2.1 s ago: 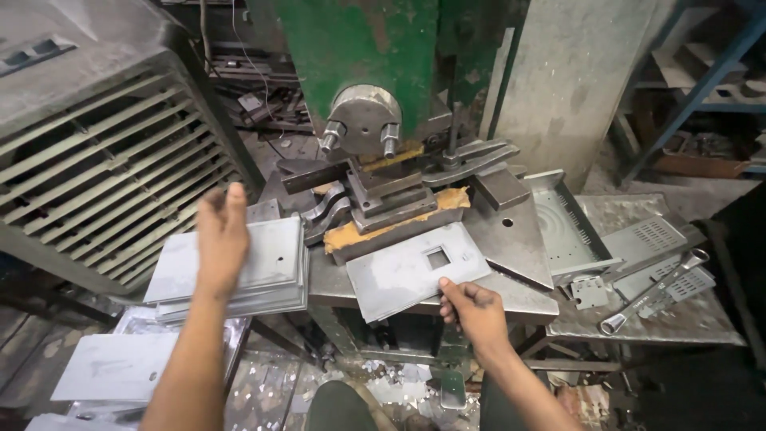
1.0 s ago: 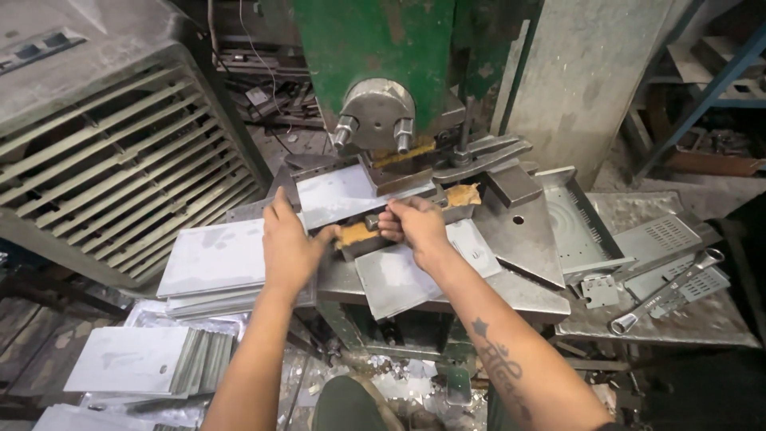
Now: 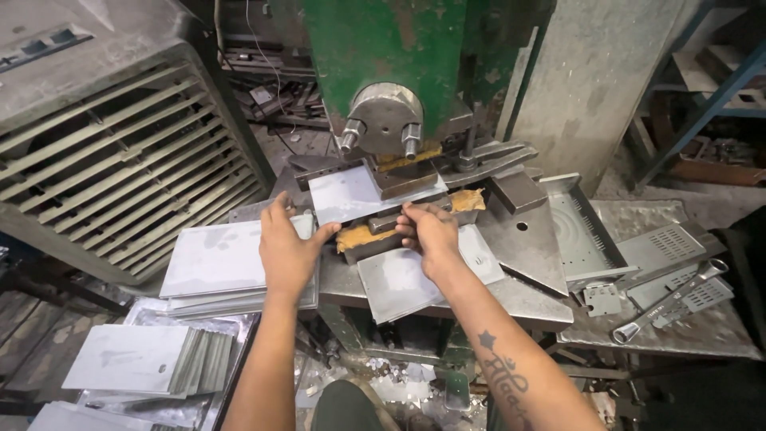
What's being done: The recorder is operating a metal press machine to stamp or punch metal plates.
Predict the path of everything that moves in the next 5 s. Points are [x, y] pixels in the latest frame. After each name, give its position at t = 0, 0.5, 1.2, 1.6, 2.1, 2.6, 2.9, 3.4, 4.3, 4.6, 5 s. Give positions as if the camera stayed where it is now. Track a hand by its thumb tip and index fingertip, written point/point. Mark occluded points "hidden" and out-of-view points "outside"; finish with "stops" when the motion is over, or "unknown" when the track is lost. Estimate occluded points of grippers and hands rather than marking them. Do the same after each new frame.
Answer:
grey rectangular metal plate: [375, 193] [375, 193] [376, 194] [376, 189] [415, 240] [433, 273] [426, 278] stops
grey rectangular metal plate: [237, 256] [237, 256] [237, 256] [237, 256] [237, 256] [237, 256] [308, 258] [382, 212] [380, 204] [374, 196] [371, 197]
left hand: [338, 226]/[283, 193] [338, 226]/[283, 195] [339, 226]/[282, 193] [340, 221]/[277, 192] [327, 210]/[275, 193] [212, 195]/[213, 198] [285, 213]/[271, 204] [352, 238]/[286, 199] [352, 246]/[286, 197] [338, 234]/[282, 199] [331, 236]/[285, 201]
right hand: [408, 206]/[406, 209] [414, 203]/[409, 208] [412, 204]/[409, 211] [410, 208]/[406, 212] [442, 263]/[438, 271] [428, 295]/[423, 311] [367, 306]/[362, 298] [415, 218]/[410, 223] [414, 211]/[412, 216] [405, 206]/[402, 211] [423, 201]/[419, 208]

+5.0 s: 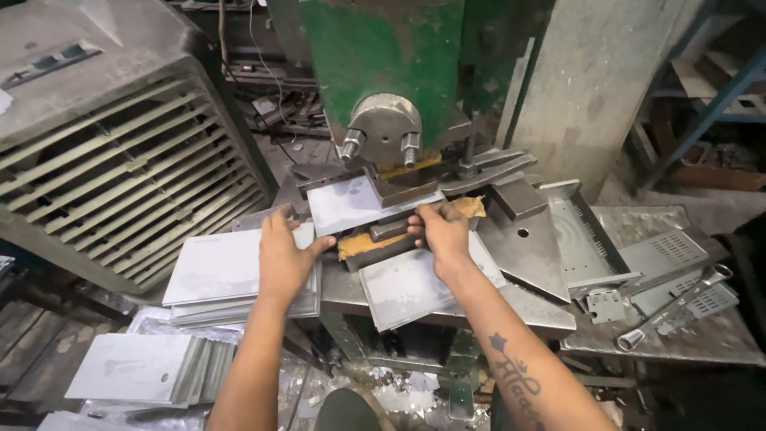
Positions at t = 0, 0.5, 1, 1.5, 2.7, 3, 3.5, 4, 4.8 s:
grey rectangular metal plate: [372, 202] [376, 202] [376, 201] [376, 202] [428, 279] [424, 285] stops
grey rectangular metal plate: [238, 266] [238, 266] [238, 266] [238, 266] [238, 266] [290, 268] [321, 283] [363, 265] [374, 247]
grey rectangular metal plate: hidden hidden hidden hidden hidden [216, 278] [216, 278] [216, 278] [243, 264]
left hand: [333, 242]/[288, 207] [333, 236]/[284, 209] [335, 235]/[283, 207] [334, 234]/[283, 207] [267, 205]/[249, 203] [313, 220]/[285, 212] [314, 224]/[311, 212] [322, 249]/[284, 227] [188, 246]/[175, 252]
right hand: [423, 206]/[419, 213] [421, 207]/[420, 214] [421, 207]/[421, 215] [421, 206]/[421, 216] [446, 293]/[446, 309] [386, 298]/[379, 289] [370, 268]/[366, 275] [416, 258]/[409, 267] [415, 250]/[412, 258]

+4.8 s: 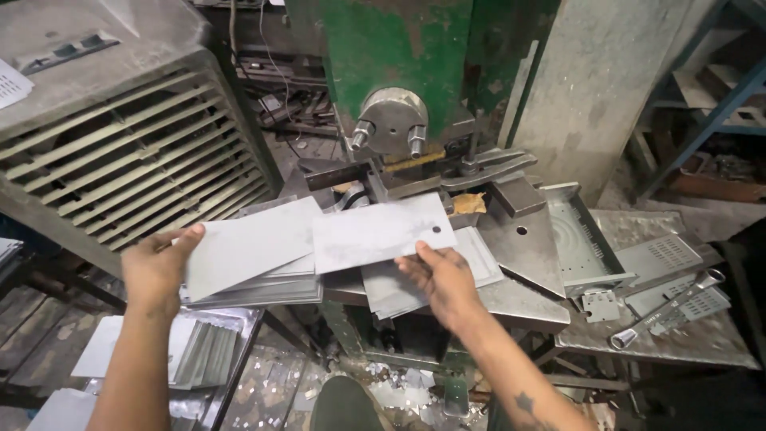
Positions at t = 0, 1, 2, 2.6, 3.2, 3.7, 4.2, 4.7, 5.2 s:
grey rectangular metal plate: [384, 232] [381, 193] [384, 191] [383, 192] [385, 195] [434, 268] stops
grey rectangular metal plate: [255, 248] [258, 252] [258, 252] [258, 252] [258, 252] [264, 252] [338, 264] [379, 235] [394, 231]
left hand: [201, 230]/[188, 237] [341, 225]/[304, 203] [342, 224]/[299, 206] [341, 223]/[294, 200] [324, 207]/[278, 194] [316, 205]/[280, 195] [333, 212]/[317, 206] [247, 224]/[234, 217] [331, 229]/[312, 213]
right hand: [421, 242]/[417, 250] [418, 202]/[419, 211] [422, 202]/[423, 211] [422, 203]/[422, 211] [414, 205]/[413, 208] [458, 280]/[456, 293] [378, 265]/[376, 274] [405, 249]/[401, 243] [429, 243]/[426, 236]

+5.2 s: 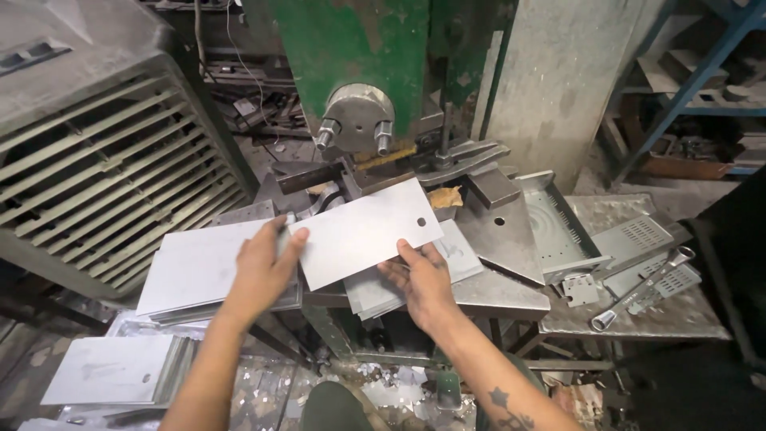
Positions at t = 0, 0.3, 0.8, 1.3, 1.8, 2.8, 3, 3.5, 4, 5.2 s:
grey rectangular metal plate: [365, 232] [367, 220] [353, 202] [349, 201] [352, 197] [352, 199] [352, 200] [353, 198] [351, 196] [407, 271]
left hand: [300, 235]/[281, 219] [311, 228]/[286, 212] [323, 235]/[286, 204] [318, 238]/[270, 202] [317, 230]/[265, 205] [317, 229]/[260, 204] [318, 229]/[261, 205] [318, 229]/[262, 204] [314, 223]/[265, 199] [285, 211]/[260, 201]
right hand: [402, 242]/[399, 236] [400, 226]/[399, 224] [394, 216]/[386, 219] [393, 203]/[393, 211] [395, 203]/[396, 211] [395, 202]/[397, 210] [395, 203]/[396, 211] [396, 203]/[397, 211] [396, 206]/[397, 212] [430, 287]/[430, 300]

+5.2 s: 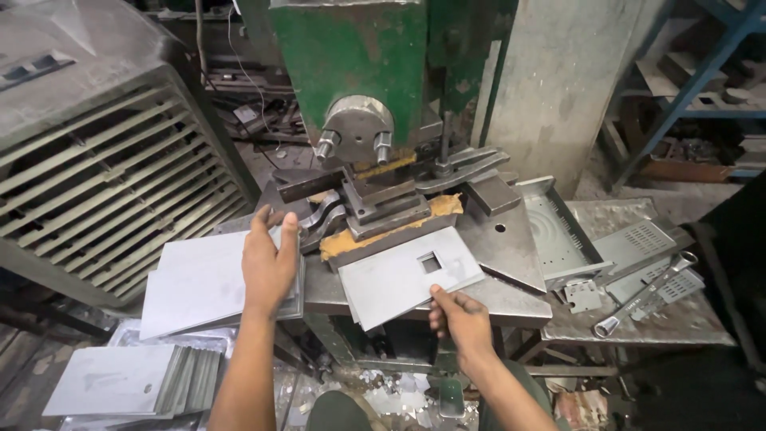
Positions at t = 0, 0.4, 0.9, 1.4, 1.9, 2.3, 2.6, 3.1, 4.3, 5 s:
grey rectangular metal plate: [218, 281] [264, 288] [251, 258] [356, 230] [347, 204] [346, 208] [350, 206] [353, 204] [354, 204] [361, 207]
grey rectangular metal plate: hidden [221, 253] [231, 264] [241, 275] stops
left hand: [290, 217]/[264, 206] [301, 215]/[314, 209] [249, 199]/[244, 189] [240, 253]/[223, 239] [306, 242]/[259, 214] [318, 237]/[264, 204] [321, 234]/[265, 207] [324, 233]/[266, 209] [327, 231]/[271, 206] [289, 211]/[269, 204]
right hand: [436, 291]/[435, 304] [348, 300]/[341, 299] [318, 263]/[312, 274] [422, 226]/[418, 228] [394, 214]/[393, 217] [392, 208]/[391, 218] [394, 207]/[394, 217] [400, 207]/[399, 215] [401, 206]/[400, 214] [390, 208]/[388, 210]

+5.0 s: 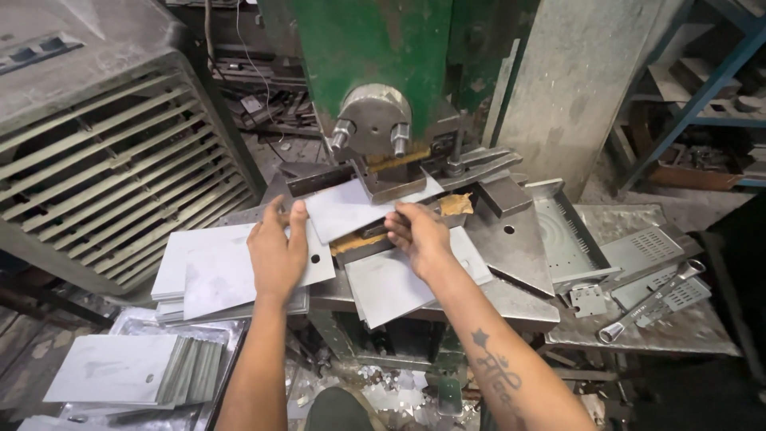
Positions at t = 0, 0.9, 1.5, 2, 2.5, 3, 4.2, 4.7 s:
grey rectangular metal plate: [371, 205] [414, 276] stops
grey rectangular metal plate: [257, 269] [258, 269] [255, 269] [242, 275] [327, 245] [350, 211] [358, 206] [357, 207]
left hand: [302, 208]/[280, 199] [299, 205]/[270, 200] [290, 210]/[258, 201] [264, 204]/[244, 199] [295, 246]/[250, 223] [322, 241]/[268, 205] [327, 234]/[270, 194] [327, 233]/[265, 194]
right hand: [402, 207]/[400, 210] [453, 324]/[448, 338] [427, 346]/[421, 356] [340, 281]/[335, 290] [407, 248]/[400, 252] [406, 202]/[404, 204] [409, 202]/[412, 210] [408, 203]/[410, 212]

